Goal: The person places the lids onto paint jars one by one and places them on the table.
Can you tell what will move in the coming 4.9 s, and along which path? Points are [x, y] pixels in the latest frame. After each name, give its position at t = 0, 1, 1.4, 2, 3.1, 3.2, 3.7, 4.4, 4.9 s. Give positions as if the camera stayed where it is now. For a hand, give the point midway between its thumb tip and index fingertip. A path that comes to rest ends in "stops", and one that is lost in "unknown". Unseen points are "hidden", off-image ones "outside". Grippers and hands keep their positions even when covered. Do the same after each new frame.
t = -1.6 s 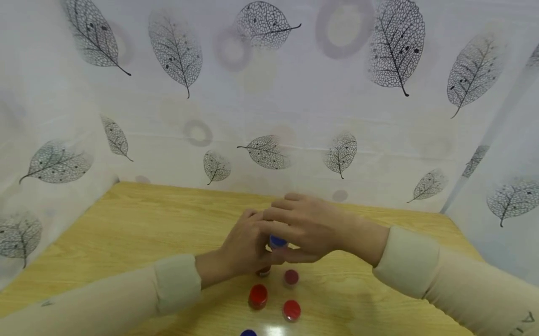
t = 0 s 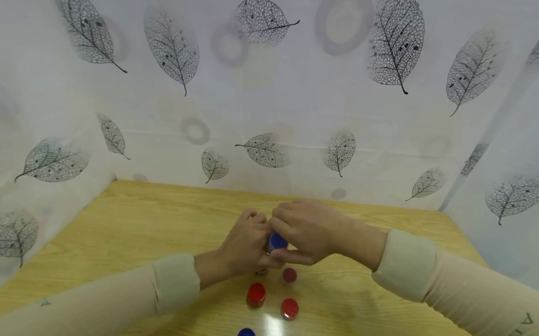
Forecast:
small blue paint jar with lid: [278, 243] [278, 243] [291, 237] [309, 234] [313, 229] stops
dark red paint jar: [262, 272] [262, 272] [262, 272] [262, 272] [262, 272] [262, 272] [262, 272] [259, 257] [257, 258]
dark red lid: [290, 274] [290, 274] [290, 274] [290, 274] [290, 274] [290, 274] [289, 273] [290, 268] [288, 261]
left hand: [284, 248] [279, 252] [268, 251] [252, 260] [258, 266] stops
right hand: [276, 244] [272, 243] [288, 238] [308, 235] [289, 273] [289, 276] [288, 278] [289, 272] [287, 266]

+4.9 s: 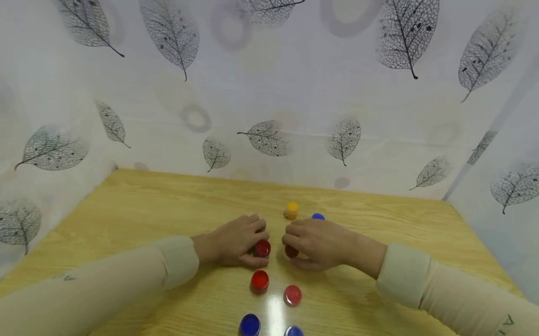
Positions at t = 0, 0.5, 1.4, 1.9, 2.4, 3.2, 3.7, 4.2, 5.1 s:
dark red paint jar: [262, 249] [260, 247] [267, 241] [268, 241] [269, 241] stops
dark red lid: [291, 251] [287, 244] [273, 236] stops
left hand: [264, 256] [262, 254] [277, 245] [277, 248] [278, 249] [283, 244] stops
right hand: [290, 256] [284, 248] [270, 239] [268, 240] [271, 239] [273, 239] [270, 241] [270, 241] [280, 232]

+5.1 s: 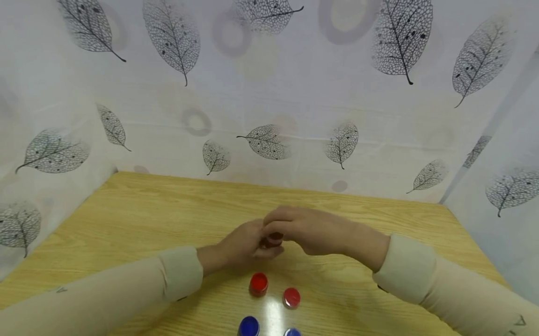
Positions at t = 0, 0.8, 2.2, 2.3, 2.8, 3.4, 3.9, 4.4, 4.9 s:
dark red lid: [275, 237] [273, 231] [275, 229] [272, 228] [273, 233] [274, 236] [273, 232] [271, 227] [273, 225]

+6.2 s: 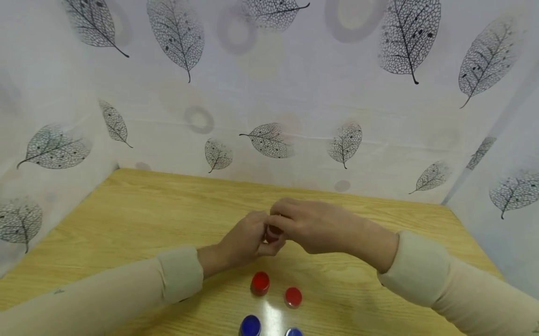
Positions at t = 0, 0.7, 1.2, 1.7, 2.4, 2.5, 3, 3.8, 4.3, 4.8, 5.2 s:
dark red paint jar: [272, 236] [271, 235] [271, 232] [270, 237] [271, 243] [271, 244] [272, 249] [270, 246] [273, 245] [275, 244] [276, 242]
dark red lid: [275, 230] [275, 228] [275, 224] [275, 231] [277, 234] [276, 233] [277, 246] [274, 242] [279, 240] stops
left hand: [281, 238] [277, 240] [281, 239] [280, 238] [275, 242] [273, 242] [281, 249] [279, 248] [279, 248] [284, 246] [285, 242]
right hand: [277, 230] [276, 236] [272, 233] [269, 235] [276, 243] [275, 244] [271, 245] [272, 244] [278, 247] [274, 241] [280, 237]

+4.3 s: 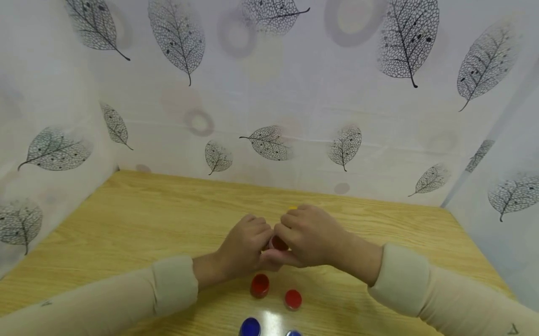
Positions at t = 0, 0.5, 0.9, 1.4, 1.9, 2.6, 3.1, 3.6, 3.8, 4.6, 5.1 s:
dark red paint jar: [273, 247] [276, 246] [277, 244] [285, 236] [288, 233] [290, 233] [295, 228] [300, 223] [308, 229] [321, 247] [320, 247]
dark red lid: [279, 243] [282, 243] [283, 241] [293, 232] [296, 227] [295, 229] [293, 227] [303, 220] [311, 225] [322, 244] [320, 244]
left hand: [279, 251] [284, 248] [285, 244] [291, 241] [291, 238] [291, 238] [290, 237] [287, 239] [277, 241] [265, 249] [265, 255]
right hand: [278, 250] [274, 243] [280, 240] [289, 237] [287, 232] [291, 235] [290, 235] [297, 230] [307, 235] [318, 250] [314, 248]

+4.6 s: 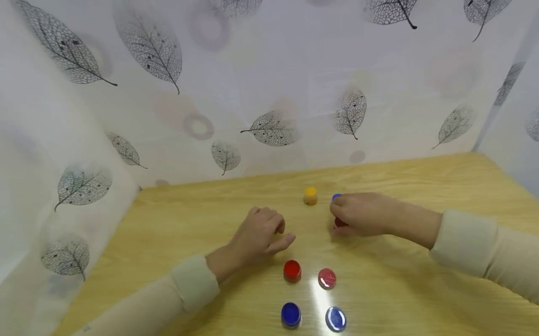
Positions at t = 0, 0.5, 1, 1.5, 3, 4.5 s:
bright red paint jar: [292, 271] [292, 271] [292, 271] [292, 271] [291, 269] [293, 256]
bright red lid: [327, 278] [327, 278] [327, 278] [327, 278] [320, 266] [298, 251]
left hand: [284, 237] [285, 242] [284, 254] [284, 271] [294, 272] [306, 255]
right hand: [337, 228] [332, 227] [324, 250] [323, 280] [318, 269] [293, 251]

